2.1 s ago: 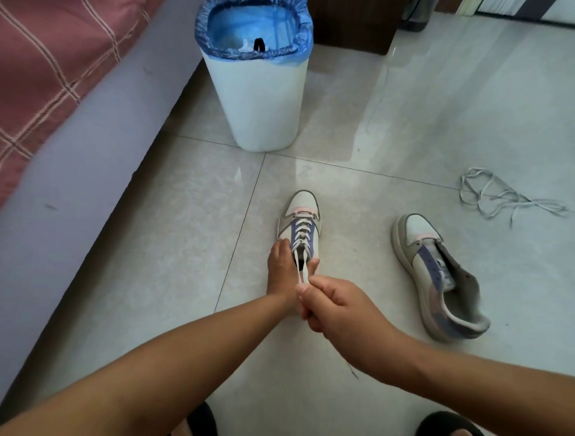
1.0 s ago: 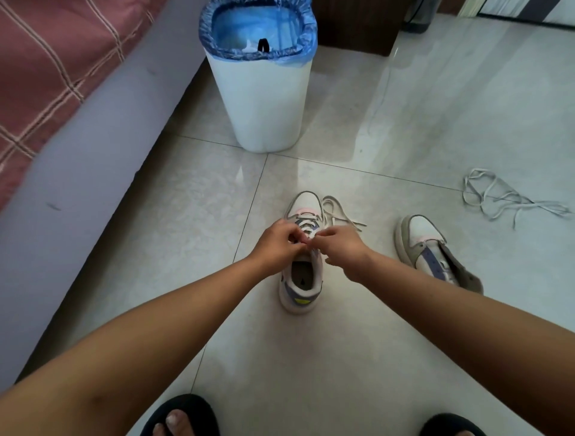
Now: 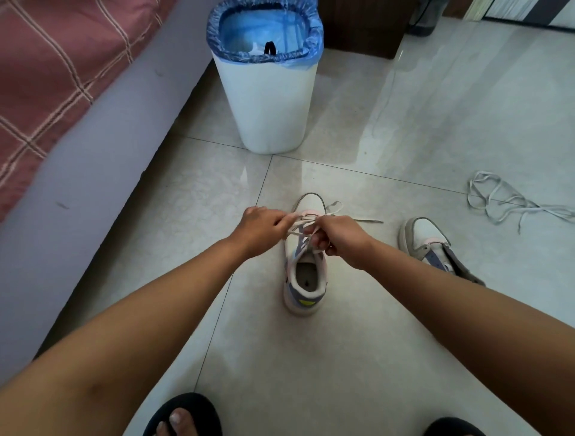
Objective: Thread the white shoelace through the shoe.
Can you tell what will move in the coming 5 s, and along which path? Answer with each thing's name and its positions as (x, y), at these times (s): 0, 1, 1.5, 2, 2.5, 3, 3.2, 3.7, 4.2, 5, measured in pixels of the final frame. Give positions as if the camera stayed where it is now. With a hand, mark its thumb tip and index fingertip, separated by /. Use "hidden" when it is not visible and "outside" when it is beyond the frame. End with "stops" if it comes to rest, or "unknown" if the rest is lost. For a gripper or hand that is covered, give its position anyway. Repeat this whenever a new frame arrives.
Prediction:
white shoelace of the laced sneaker: (307, 227) (309, 228) (299, 220) (298, 228) (306, 235) (306, 238) (306, 239) (308, 230) (305, 230) (313, 224)
left hand: (297, 212)/(288, 232) (305, 226)/(304, 232) (242, 194)/(244, 202) (221, 220)/(237, 216) (294, 225)/(284, 242) (273, 229)/(275, 222) (274, 226)/(280, 219) (295, 244)/(293, 233) (300, 238)/(294, 239) (295, 225)/(312, 215)
right hand: (316, 222)/(305, 232) (315, 222)/(319, 221) (334, 209)/(335, 213) (338, 205)/(338, 212) (321, 217)/(313, 219) (330, 222)/(324, 223) (314, 221)/(307, 227) (307, 220)/(303, 236) (305, 222)/(301, 235) (307, 243)/(312, 241)

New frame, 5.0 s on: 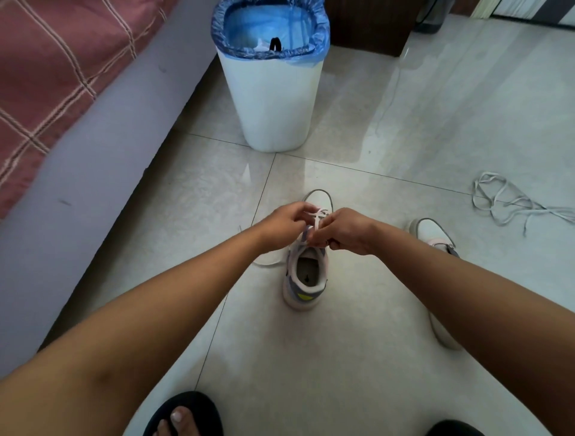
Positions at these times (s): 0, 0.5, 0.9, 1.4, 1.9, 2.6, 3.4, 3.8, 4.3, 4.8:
white shoelace of the laced sneaker: (316, 223) (308, 222) (311, 233) (312, 234) (309, 235) (309, 238) (310, 233) (308, 243) (313, 239) (313, 239)
left hand: (298, 224)/(316, 215) (305, 226)/(320, 222) (307, 233)/(303, 235) (292, 216)/(290, 213) (259, 218)/(262, 213) (251, 221)/(254, 226) (303, 221)/(294, 236) (307, 223)/(323, 217) (282, 221)/(278, 221) (267, 218)/(261, 222)
right hand: (310, 242)/(315, 241) (315, 230)/(313, 226) (312, 236)/(319, 238) (320, 249)/(326, 258) (319, 249)/(327, 259) (327, 254)/(335, 260) (320, 222)/(314, 226) (323, 229)/(317, 225) (331, 248)/(340, 254) (336, 253)/(345, 261)

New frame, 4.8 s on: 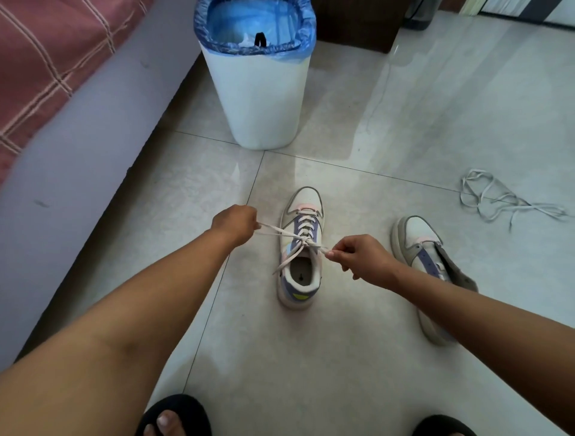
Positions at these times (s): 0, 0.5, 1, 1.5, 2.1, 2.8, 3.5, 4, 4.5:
white and purple laced sneaker: (301, 248) (301, 248) (301, 248) (301, 248) (301, 248) (292, 239) (313, 244) stops
white and purple unlaced sneaker: (431, 266) (431, 266) (431, 266) (431, 266) (431, 266) (431, 266) (461, 280) (451, 279) (434, 283)
loose white shoelace: (500, 197) (500, 197) (500, 197) (500, 197) (500, 197) (500, 197) (500, 197) (505, 204) (558, 194)
left hand: (256, 218)/(250, 222) (306, 252)/(311, 236) (294, 274)/(299, 269) (289, 226)/(288, 221) (277, 229)/(283, 221) (317, 286)/(311, 253) (453, 327)/(458, 291) (458, 314)/(447, 295) outside/(557, 164)
right hand: (325, 252)/(334, 260) (322, 248)/(328, 253) (326, 243)/(332, 250) (325, 251)/(333, 257) (336, 253)/(342, 258) (309, 278)/(302, 260) (505, 250)/(499, 243) (485, 231)/(484, 228) (568, 145)/outside

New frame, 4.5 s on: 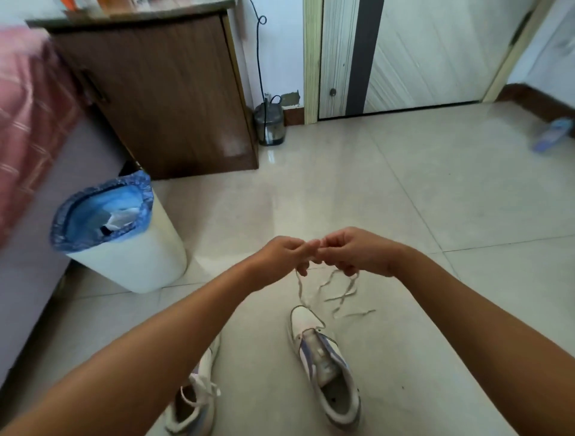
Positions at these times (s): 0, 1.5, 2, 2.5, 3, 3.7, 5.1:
loose white shoelace: (331, 283) (282, 274) (275, 246) (279, 257) (282, 277) (280, 273) (265, 280)
left hand: (318, 239)/(320, 262) (227, 230)/(227, 251) (263, 226)/(257, 232) (209, 247)/(203, 251) (282, 243)/(277, 250) (220, 247)/(222, 259) (261, 237)/(271, 238)
right hand: (314, 251)/(320, 261) (332, 222)/(333, 229) (272, 237)/(270, 247) (352, 279)/(355, 289) (268, 248)/(272, 255) (347, 242)/(346, 255) (262, 239)/(269, 253)

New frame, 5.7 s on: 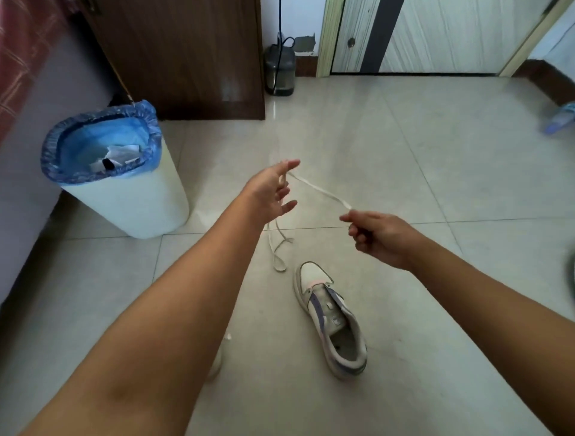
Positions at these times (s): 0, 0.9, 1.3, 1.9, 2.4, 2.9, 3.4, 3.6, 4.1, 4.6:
white and purple unlaced sneaker: (331, 319) (331, 319) (331, 319) (332, 323) (333, 321) (334, 321) (332, 321) (331, 321) (318, 311) (326, 316)
loose white shoelace: (289, 207) (299, 241) (298, 242) (295, 243) (297, 242) (297, 241) (296, 242) (297, 242) (297, 244) (300, 258)
left hand: (286, 167)/(295, 167) (302, 289)/(300, 285) (309, 290)/(303, 290) (319, 305)/(311, 291) (309, 306)/(308, 287) (314, 306)/(304, 290) (313, 304)/(300, 290) (315, 303)/(303, 287) (318, 315)/(297, 292) (328, 309)/(322, 295)
right hand: (348, 219)/(341, 227) (329, 284)/(335, 283) (328, 285)/(329, 286) (332, 294)/(328, 291) (347, 316)/(339, 301) (328, 294)/(325, 294) (322, 298)/(324, 298) (324, 296)/(324, 304) (325, 300)/(324, 306) (335, 296)/(335, 299)

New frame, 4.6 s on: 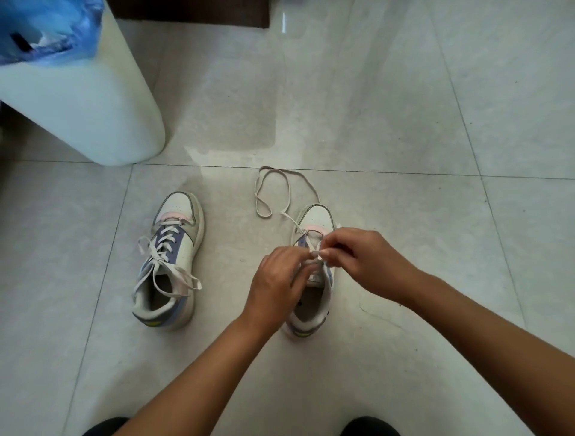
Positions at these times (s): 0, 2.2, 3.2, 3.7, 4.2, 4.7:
white and purple unlaced sneaker: (311, 271) (309, 263) (308, 262) (308, 262) (301, 256) (297, 247)
loose white shoelace: (286, 198) (310, 272) (303, 239) (293, 233) (291, 245) (311, 269)
left hand: (314, 264)/(309, 246) (330, 260)/(311, 221) (258, 206)/(262, 200) (272, 199)/(268, 174) (288, 253)/(290, 244) (301, 244)/(289, 204)
right hand: (324, 248)/(325, 253) (305, 352)/(293, 375) (319, 251)/(308, 268) (314, 262)/(310, 274) (311, 284)/(311, 313) (337, 341)/(331, 372)

